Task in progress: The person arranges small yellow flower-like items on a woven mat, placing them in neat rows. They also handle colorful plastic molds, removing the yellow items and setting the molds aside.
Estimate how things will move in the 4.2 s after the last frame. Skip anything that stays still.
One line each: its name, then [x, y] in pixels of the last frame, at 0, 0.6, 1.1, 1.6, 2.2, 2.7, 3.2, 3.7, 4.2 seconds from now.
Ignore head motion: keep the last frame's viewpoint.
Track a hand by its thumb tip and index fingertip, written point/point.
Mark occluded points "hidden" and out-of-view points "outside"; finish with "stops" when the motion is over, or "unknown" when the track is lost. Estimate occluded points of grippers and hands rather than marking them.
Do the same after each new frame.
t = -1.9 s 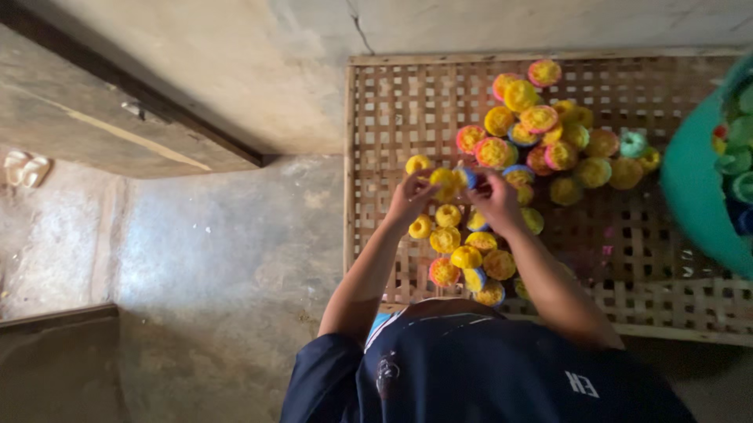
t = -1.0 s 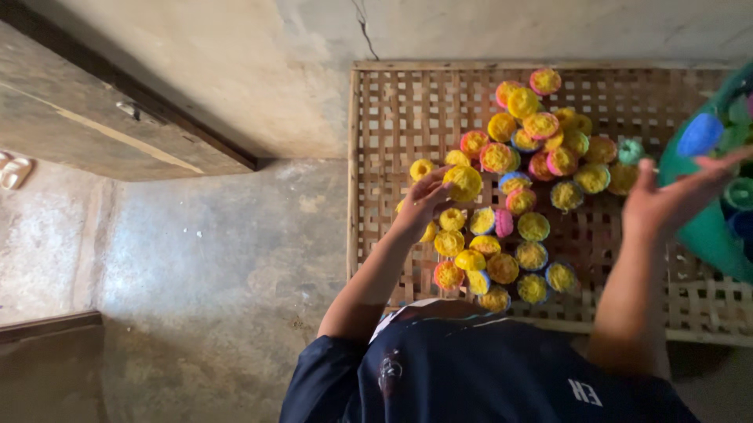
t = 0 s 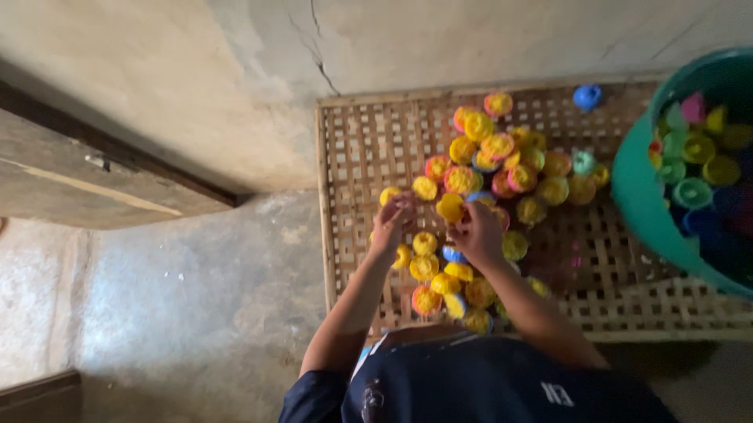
yellow plastic mold: [449, 208] [730, 148] hidden hidden hidden hidden hidden hidden hidden
pink plastic mold: [461, 181] [461, 181] [435, 184] [421, 186] [411, 234] [414, 239] [415, 236] [418, 226] [433, 249]
green plastic mold: hidden hidden hidden [421, 213] [405, 255] [406, 247] [407, 239] [408, 231] [384, 201]
left hand: [408, 205]/[410, 194] [449, 194]/[439, 160] [442, 197]/[422, 170] [406, 193]/[422, 169] [398, 230]/[415, 219] [409, 227]/[421, 220] [415, 237]/[425, 223] [416, 224]/[423, 217] [395, 196]/[397, 195]
right hand: [448, 222]/[461, 207] [660, 165]/[718, 142] [555, 100]/[580, 71] [582, 172]/[599, 152] [425, 240]/[424, 230] [428, 242]/[425, 234] [427, 243]/[427, 232] [450, 219]/[441, 206] [447, 244]/[438, 231]

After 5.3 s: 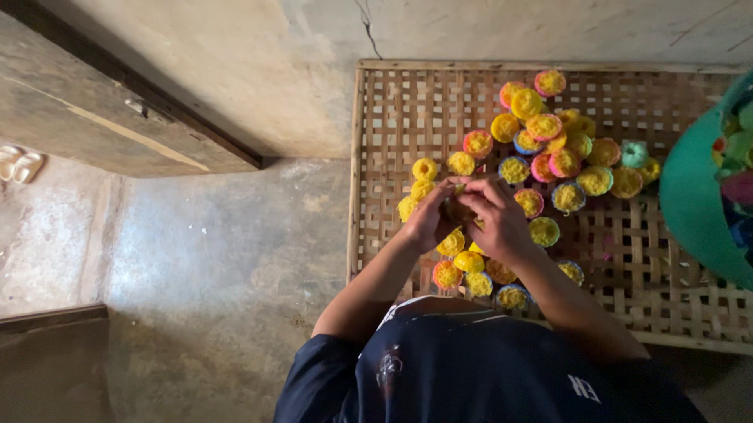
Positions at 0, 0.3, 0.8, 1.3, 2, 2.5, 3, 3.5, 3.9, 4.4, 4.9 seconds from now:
green plastic mold: [453, 197] [440, 202] [438, 229] [443, 216] [417, 220] [438, 230] [423, 223] [442, 226] [426, 219] [433, 219] [440, 218]
blue plastic mold: [484, 229] [484, 229] [476, 216] [455, 219] [425, 219] [444, 232] [432, 223] hidden hidden hidden hidden
yellow plastic mold: [487, 247] [487, 247] [487, 247] [475, 245] [458, 243] [462, 239] [440, 223] [453, 235] [445, 228] [452, 227] [457, 221]
pink plastic mold: [507, 224] [507, 224] [507, 224] [507, 224] [507, 224] [507, 224] [507, 224] [506, 225] [505, 225] [504, 226] [473, 228]
left hand: [451, 185]/[468, 181] [429, 186]/[447, 183] [434, 209]/[445, 205] [452, 213]/[464, 199] [433, 221]/[431, 208] [451, 230]/[456, 218] [446, 233]/[433, 210] [451, 227]/[461, 213] [441, 222]/[440, 213] [446, 216]/[449, 207] [451, 216]/[471, 209]
right hand: [465, 216]/[463, 200] [472, 193]/[467, 185] [470, 227]/[475, 212] [461, 230]/[464, 219] [445, 254]/[460, 226] [454, 247]/[457, 230] [469, 246]/[478, 216] [457, 251]/[463, 227] [489, 221]/[488, 210] [496, 230]/[516, 197] [490, 241]/[488, 216]

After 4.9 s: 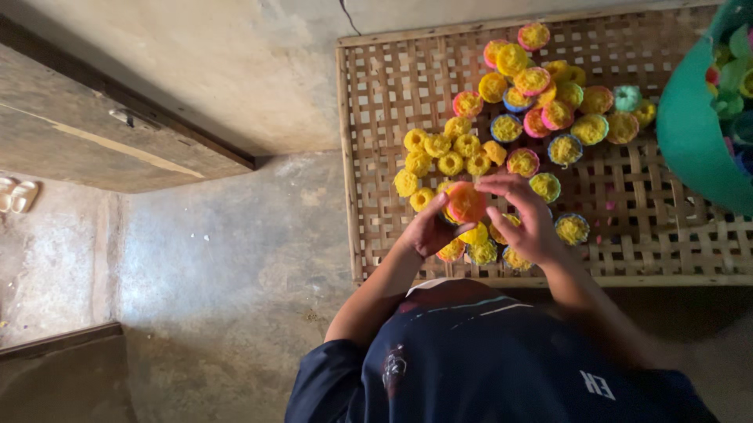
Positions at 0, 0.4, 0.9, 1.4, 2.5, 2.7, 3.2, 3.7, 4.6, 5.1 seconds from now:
yellow plastic mold: [451, 197] [454, 192] [459, 184] hidden hidden hidden hidden hidden hidden hidden
coral plastic mold: [451, 249] [451, 249] [451, 249] [451, 249] [451, 249] [452, 242] [432, 225] [429, 221] [423, 214] [442, 181]
orange plastic mold: [496, 234] [496, 234] [496, 234] [496, 234] [496, 234] [496, 234] [496, 234] [494, 225] [440, 216] [449, 183]
pink plastic mold: [522, 162] [522, 162] [522, 162] [522, 162] [522, 162] [522, 162] [522, 162] [522, 162] [522, 162] [520, 142]
left hand: [442, 192]/[463, 183] [452, 194]/[461, 183] [470, 195]/[450, 160] [443, 245]/[459, 222] [423, 225]/[410, 200] [432, 218]/[421, 200] [429, 206]/[447, 199] [430, 219]/[413, 200] [434, 201]/[440, 187] [453, 178]/[450, 170]
right hand: [485, 213]/[480, 188] [470, 207]/[474, 196] [479, 208]/[483, 171] [699, 152]/[713, 140] [453, 238]/[463, 214] [447, 252]/[462, 219] [438, 233]/[444, 222] [486, 226]/[505, 198] [471, 208]/[470, 190] [508, 151]/[527, 121]

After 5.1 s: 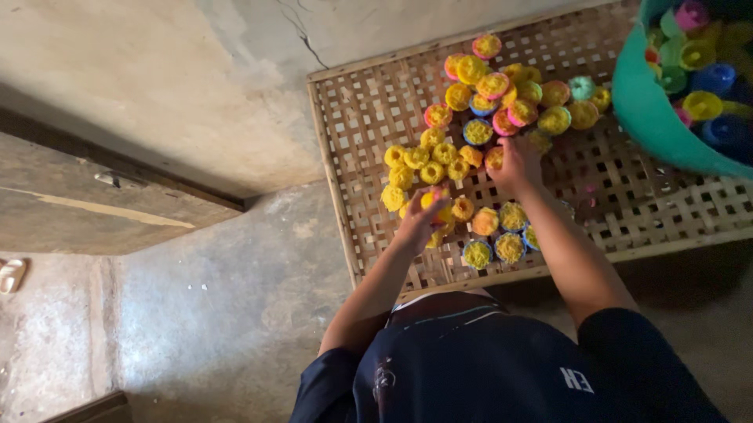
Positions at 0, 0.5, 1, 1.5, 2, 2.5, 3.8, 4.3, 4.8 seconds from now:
coral plastic mold: [431, 206] [428, 204] [420, 207] [421, 208] [441, 206] hidden [442, 227] [441, 225] [441, 219]
orange plastic mold: [437, 208] [436, 194] [431, 193] [434, 192] [454, 190] [464, 208] [461, 207] [459, 204] [454, 207]
pink plastic mold: [497, 160] [477, 195] [485, 176] [478, 182] [485, 176] [488, 203] stops
green plastic mold: [519, 196] [519, 196] [519, 196] [519, 196] [519, 196] [519, 196] [512, 171] [521, 164] [496, 200]
left hand: [442, 200]/[438, 192] [427, 188]/[427, 183] [421, 193]/[421, 189] [420, 196]/[422, 190] [435, 190]/[449, 191] [438, 212]/[460, 209] [434, 213]/[450, 210] [433, 209]/[449, 204] [434, 207]/[448, 202]
right hand: [489, 166]/[502, 137] [470, 204]/[477, 203] [476, 192]/[488, 178] [477, 203]/[485, 184] [487, 189]/[487, 192] [526, 184]/[531, 180] [507, 186]/[520, 165] [499, 188]/[520, 158] [503, 201]/[498, 189]

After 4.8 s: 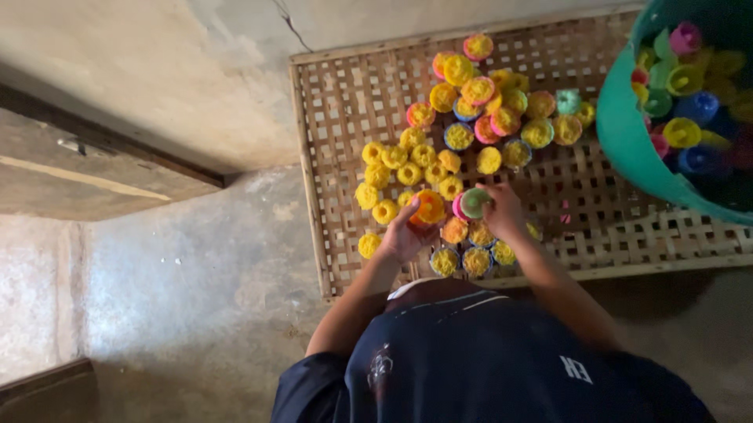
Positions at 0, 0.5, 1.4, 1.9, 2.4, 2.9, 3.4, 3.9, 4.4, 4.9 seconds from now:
orange plastic mold: [428, 208] [472, 208] hidden hidden hidden hidden hidden hidden hidden hidden
pink plastic mold: [460, 207] [486, 207] hidden hidden hidden hidden hidden hidden hidden hidden
green plastic mold: [475, 202] [496, 205] hidden hidden hidden hidden hidden hidden hidden hidden
blue plastic mold: [475, 260] [475, 260] [435, 226] [429, 222] [423, 214] [441, 210] [439, 215] [449, 223] [438, 208] [426, 211]
blue plastic mold: [526, 228] [526, 228] [526, 228] [526, 228] [526, 228] [526, 228] [496, 224] [466, 220] [451, 215] [432, 216]
left hand: [414, 203]/[429, 199] [470, 209]/[458, 183] [444, 247]/[440, 212] [430, 238]/[440, 207] [432, 228]/[434, 202] [440, 209]/[456, 198] [439, 200]/[445, 197] [445, 202]/[464, 208] [442, 202]/[448, 192] [429, 202]/[427, 196]
right hand: [484, 201]/[481, 189] [503, 195]/[483, 192] [452, 238]/[453, 227] [447, 227]/[448, 220] [458, 239]/[479, 198] [444, 233]/[448, 222] [492, 205]/[491, 191] [462, 238]/[486, 194] [464, 216]/[467, 204] [480, 244]/[497, 223]

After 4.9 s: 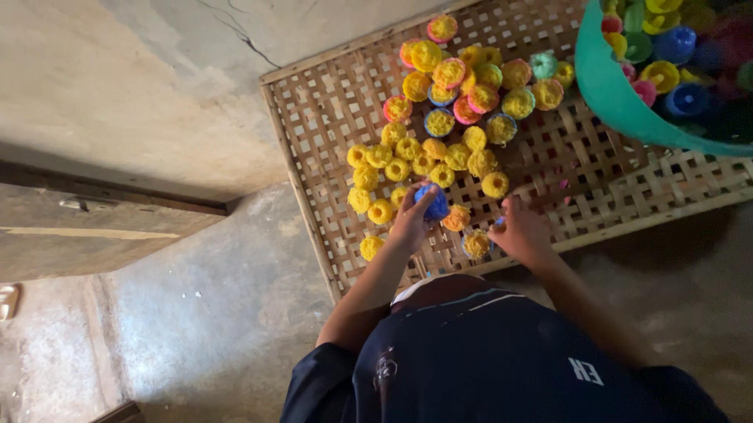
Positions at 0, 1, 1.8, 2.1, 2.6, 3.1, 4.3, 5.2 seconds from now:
blue plastic mold: [431, 202] [434, 202] [446, 207] [444, 201] [458, 179] hidden hidden hidden
blue plastic mold: [438, 206] [439, 206] [453, 209] [452, 204] [473, 177] hidden hidden hidden
blue plastic mold: [476, 244] [476, 244] [464, 209] [462, 206] [487, 174] hidden hidden hidden
yellow flower-shaped cake: [358, 156] [358, 156] [358, 156] [358, 156] [358, 156] [355, 160] [275, 65] [279, 76]
yellow flower-shaped cake: hidden hidden hidden hidden hidden hidden [338, 60] [300, 65]
left hand: [433, 191]/[429, 185] [445, 196]/[436, 188] [454, 201]/[460, 186] [451, 199]/[449, 184] [462, 177]/[441, 148] [357, 161]/[351, 152] [282, 68]/[274, 67] [389, 173]/[379, 154]
right hand: [492, 224]/[505, 200] [493, 201]/[493, 186] [470, 226]/[474, 193] [484, 197]/[482, 186] [486, 181]/[478, 152] [481, 118]/[480, 103] [339, 63]/[342, 41] [377, 125]/[372, 123]

